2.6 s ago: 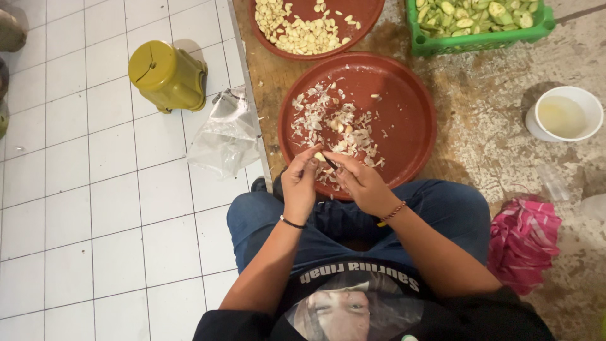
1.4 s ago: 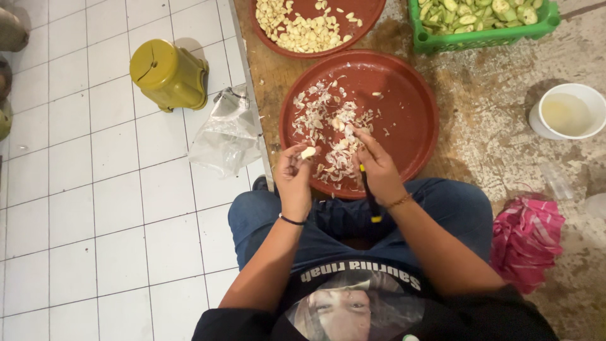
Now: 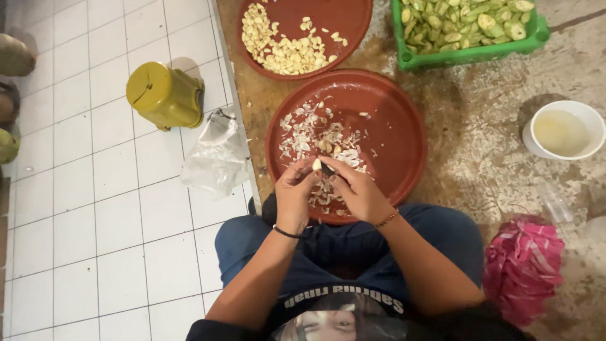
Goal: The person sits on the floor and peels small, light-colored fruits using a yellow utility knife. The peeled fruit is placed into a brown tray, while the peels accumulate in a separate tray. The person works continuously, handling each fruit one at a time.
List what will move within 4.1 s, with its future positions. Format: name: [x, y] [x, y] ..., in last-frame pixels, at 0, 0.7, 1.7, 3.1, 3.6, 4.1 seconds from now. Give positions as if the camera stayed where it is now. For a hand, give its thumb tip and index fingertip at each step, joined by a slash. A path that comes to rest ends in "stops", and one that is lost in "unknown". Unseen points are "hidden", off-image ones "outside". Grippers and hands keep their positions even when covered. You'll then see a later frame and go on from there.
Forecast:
pale garlic clove: [317, 165] [335, 157] [325, 158] stops
yellow and black utility knife: [345, 187] [367, 184] [354, 176] [356, 177] [357, 177] [365, 180]
left hand: [317, 174]/[314, 159] [330, 160]/[334, 149] [318, 159]/[320, 152] stops
right hand: [332, 179]/[323, 158] [355, 163]/[344, 143] [346, 172]/[338, 147] [347, 172]/[339, 150] [348, 172]/[339, 152] [353, 167]/[341, 150]

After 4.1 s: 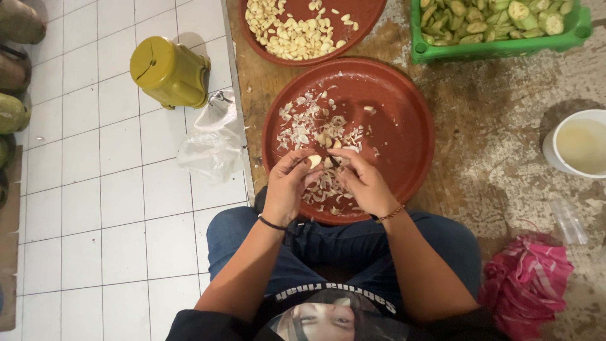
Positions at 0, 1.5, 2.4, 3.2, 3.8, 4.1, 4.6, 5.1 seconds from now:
left hand: [306, 162]/[311, 153] [320, 166]/[314, 151] [321, 166]/[316, 153] [319, 166]/[319, 150] stops

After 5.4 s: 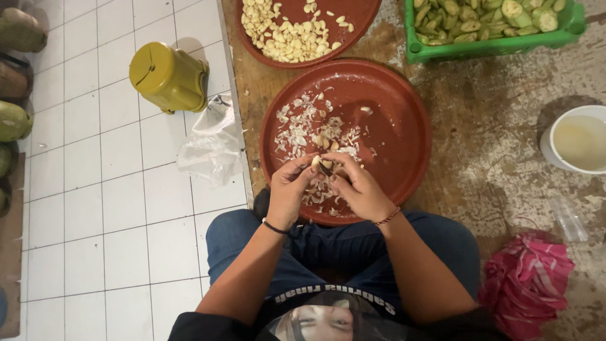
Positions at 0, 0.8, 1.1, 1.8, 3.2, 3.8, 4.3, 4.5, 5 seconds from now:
left hand: [313, 169]/[317, 157] [311, 168]/[317, 156] [312, 167]/[317, 155] [307, 164]/[311, 154] [306, 166]/[309, 153] [305, 166]/[301, 155] stops

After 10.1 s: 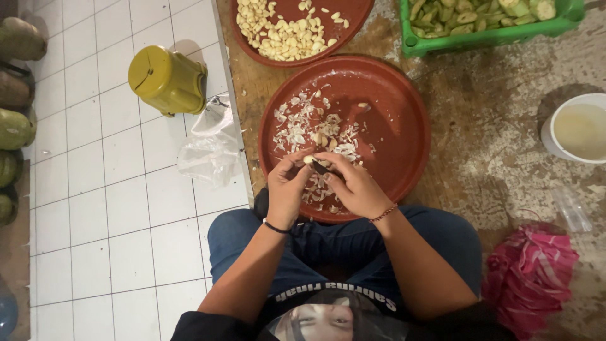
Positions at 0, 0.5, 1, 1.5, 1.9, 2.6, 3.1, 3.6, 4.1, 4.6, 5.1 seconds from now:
pale garlic clove: [309, 160] [306, 162] [290, 174] [269, 198] [251, 203] [255, 203] [252, 203] [254, 200] [253, 203] [254, 201] [258, 202]
yellow and black utility knife: [339, 185] [346, 184] [321, 201] [289, 235] [278, 238] [287, 238] [293, 232] [287, 235] [281, 238] [287, 240] [285, 240]
left hand: [310, 167]/[310, 151] [305, 169]/[305, 154] [289, 181]/[288, 166] [271, 205]/[265, 192] [251, 209]/[247, 196] [256, 210]/[253, 195] [249, 208]/[248, 195] [252, 206]/[253, 193] [251, 208]/[254, 196] [250, 206]/[254, 194] [255, 207]/[258, 194]
right hand: [327, 176]/[319, 154] [334, 170]/[325, 153] [312, 200]/[303, 177] [271, 229]/[265, 205] [255, 233]/[247, 213] [276, 217]/[265, 200] [287, 211]/[276, 191] [269, 230]/[266, 204] [260, 232]/[251, 207] [268, 229]/[258, 203] [267, 231]/[253, 208]

